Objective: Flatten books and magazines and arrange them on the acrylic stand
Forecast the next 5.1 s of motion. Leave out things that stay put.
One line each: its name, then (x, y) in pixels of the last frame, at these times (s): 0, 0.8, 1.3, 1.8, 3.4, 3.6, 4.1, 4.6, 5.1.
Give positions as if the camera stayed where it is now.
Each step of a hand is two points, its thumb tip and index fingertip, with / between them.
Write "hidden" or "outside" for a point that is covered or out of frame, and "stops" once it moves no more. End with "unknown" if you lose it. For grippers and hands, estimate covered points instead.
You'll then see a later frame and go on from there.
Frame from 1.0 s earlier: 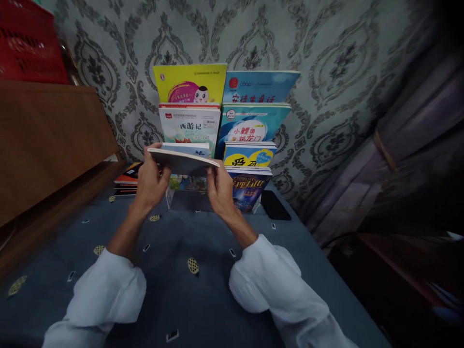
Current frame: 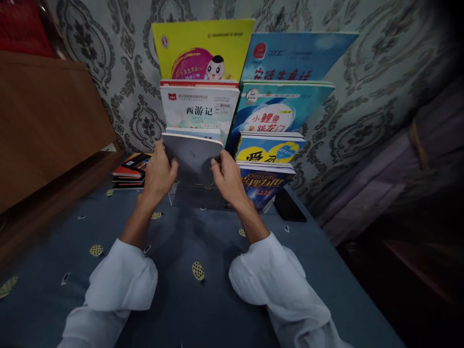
red and black folk culture book: (135, 165) (135, 165) (135, 165) (135, 165) (138, 166) (139, 166) (142, 166) (138, 172) (129, 207)
left hand: (173, 159)/(168, 144) (173, 163)/(170, 147) (172, 164)/(174, 152) (171, 164)/(172, 157) (153, 168)/(151, 160) (149, 176)/(145, 169) (150, 176)/(151, 169) (138, 182)/(143, 174) (112, 230)/(127, 214)
right hand: (212, 159)/(208, 158) (207, 167)/(211, 149) (204, 169)/(210, 151) (207, 169)/(207, 151) unknown

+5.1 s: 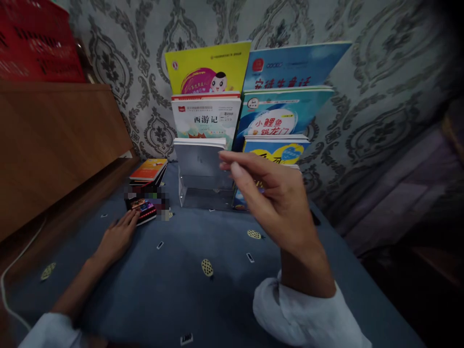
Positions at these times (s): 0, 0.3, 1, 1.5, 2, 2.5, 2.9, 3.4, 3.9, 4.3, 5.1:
red and black folk culture book: (145, 207) (144, 217) (147, 225) (166, 253) (233, 262) (239, 260) (240, 260) (240, 253) stops
left hand: (130, 227)/(143, 214) (132, 244)/(139, 227) (144, 205)/(142, 200) (170, 227)/(172, 216) (229, 236)/(228, 222) (213, 217)/(216, 216) (215, 218)/(217, 218) (218, 222)/(220, 223) (219, 226)/(223, 222) (224, 228)/(228, 222) (242, 229)/(251, 223)
right hand: (233, 166)/(214, 155) (200, 218)/(189, 216) (245, 243)/(237, 232) (246, 245)/(237, 234) (252, 241)/(241, 230) (253, 241)/(244, 230) (255, 240)/(244, 230) stops

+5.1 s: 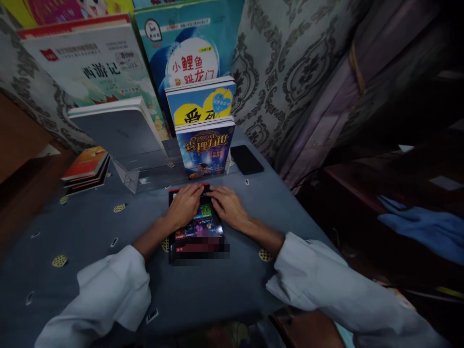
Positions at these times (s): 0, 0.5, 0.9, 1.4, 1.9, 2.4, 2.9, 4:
left hand: (198, 197)/(206, 188) (201, 195)/(212, 186) (201, 194)/(211, 185) (206, 195)/(212, 186) (205, 196)/(213, 189) (207, 198)/(214, 191) (207, 201)/(215, 197) (210, 215)/(219, 209)
right hand: (212, 199)/(203, 195) (214, 197)/(203, 194) (213, 197)/(204, 195) (210, 200)/(204, 197) (213, 203)/(205, 197) (214, 205)/(205, 200) (216, 210)/(207, 205) (221, 224)/(209, 218)

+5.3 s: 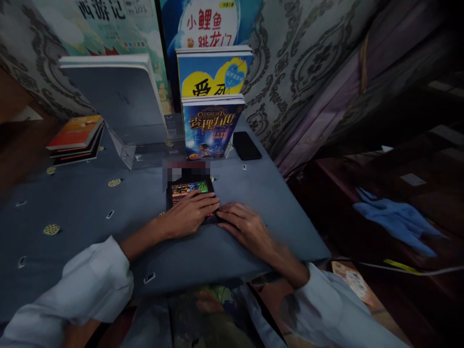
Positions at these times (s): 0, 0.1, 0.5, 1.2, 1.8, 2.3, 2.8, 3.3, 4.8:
red and black folk culture book: (191, 194) (192, 193) (190, 192) (181, 203) (169, 196) (170, 192) (168, 191) (167, 193) (171, 199)
left hand: (206, 214)/(221, 209) (206, 212)/(221, 208) (206, 210)/(221, 208) (203, 190)/(197, 185) (194, 189)/(196, 178) (197, 184)/(200, 171) (193, 185)/(202, 178) (193, 203)/(205, 197) (148, 224)/(159, 218)
right hand: (219, 222)/(213, 216) (218, 219)/(214, 216) (218, 217)/(215, 216) (221, 203)/(216, 203) (211, 183)/(199, 180) (207, 183)/(198, 165) (200, 212)/(197, 189) (199, 214)/(198, 196) (199, 202)/(194, 191)

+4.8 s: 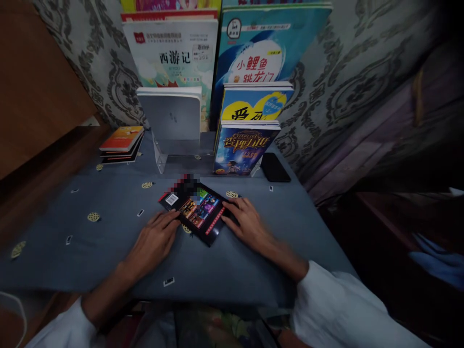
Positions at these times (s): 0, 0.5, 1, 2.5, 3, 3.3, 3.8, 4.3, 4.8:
red and black folk culture book: (196, 208) (201, 212) (201, 209) (203, 207) (203, 207) (204, 207) (204, 208) (206, 213) (203, 219)
left hand: (173, 228)/(183, 224) (173, 206)/(180, 201) (167, 199)/(178, 188) (177, 207)/(180, 191) (193, 214)/(193, 186) (207, 207)/(205, 181) (226, 229)/(231, 203) (214, 236)/(227, 226) (196, 251)/(200, 211)
right hand: (223, 215)/(218, 204) (222, 226)/(218, 224) (178, 211)/(170, 208) (191, 265)/(177, 253) (192, 267)/(178, 252) (193, 268)/(178, 251) (193, 264)/(178, 251) (197, 262)/(184, 247) (221, 254)/(216, 221)

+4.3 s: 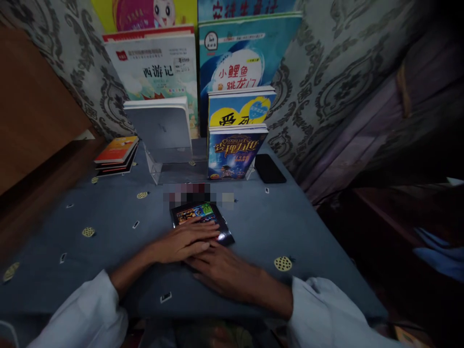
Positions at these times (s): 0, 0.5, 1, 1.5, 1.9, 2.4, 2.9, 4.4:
red and black folk culture book: (201, 221) (199, 227) (205, 272) (209, 252) (193, 212) (195, 223) stops
left hand: (209, 245)/(223, 234) (194, 262)/(195, 219) (181, 339)/(201, 266) (170, 255)/(189, 232) (166, 196)/(175, 189) (172, 213)/(175, 203) (177, 210)/(180, 197) (201, 205)/(204, 193)
right hand: (194, 273)/(180, 259) (220, 263)/(211, 229) (238, 316)/(219, 286) (234, 263)/(222, 242) (218, 212)/(212, 215) (217, 221)/(213, 222) (210, 217)/(202, 208) (210, 218)/(202, 207)

